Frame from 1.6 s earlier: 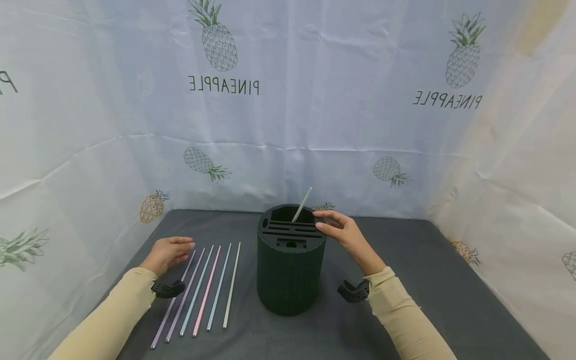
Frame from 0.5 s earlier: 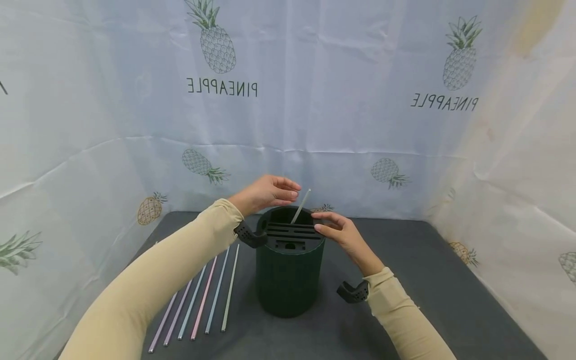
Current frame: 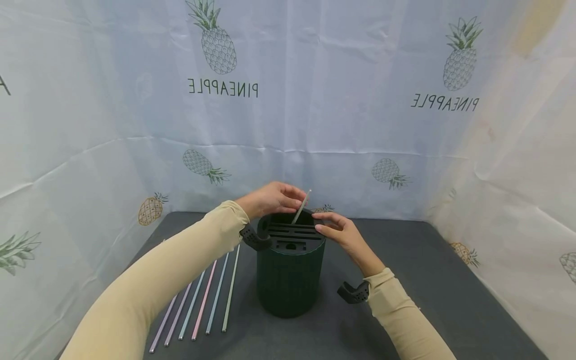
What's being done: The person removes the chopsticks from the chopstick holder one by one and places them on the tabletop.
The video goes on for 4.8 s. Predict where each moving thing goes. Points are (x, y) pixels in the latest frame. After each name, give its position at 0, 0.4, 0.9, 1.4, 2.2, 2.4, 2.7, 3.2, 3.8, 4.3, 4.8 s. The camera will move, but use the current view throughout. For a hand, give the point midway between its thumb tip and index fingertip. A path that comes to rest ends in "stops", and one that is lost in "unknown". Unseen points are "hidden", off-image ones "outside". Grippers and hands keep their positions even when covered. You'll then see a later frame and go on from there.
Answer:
pink chopstick: hidden (297, 212) (286, 201) (225, 158) (161, 239) (155, 253) (151, 272) (155, 293) (159, 300) stops
left hand: (304, 203) (306, 204) (292, 174) (217, 113) (155, 197) (151, 212) (154, 231) (169, 253) (175, 265) stops

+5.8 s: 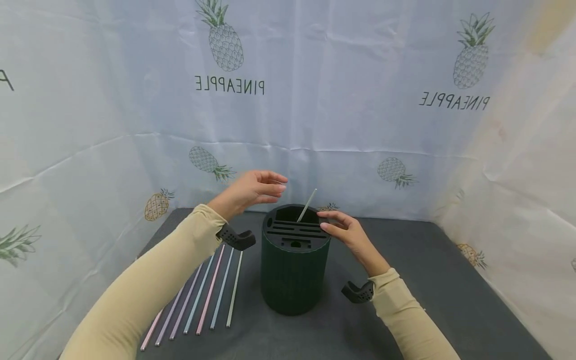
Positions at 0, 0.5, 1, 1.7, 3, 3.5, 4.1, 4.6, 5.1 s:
pale green chopstick: (307, 206) (307, 206) (307, 206) (281, 176) (155, 270) (157, 289) (160, 293) stops
left hand: (283, 186) (304, 203) (308, 212) (277, 155) (157, 238) (170, 260) (173, 266) stops

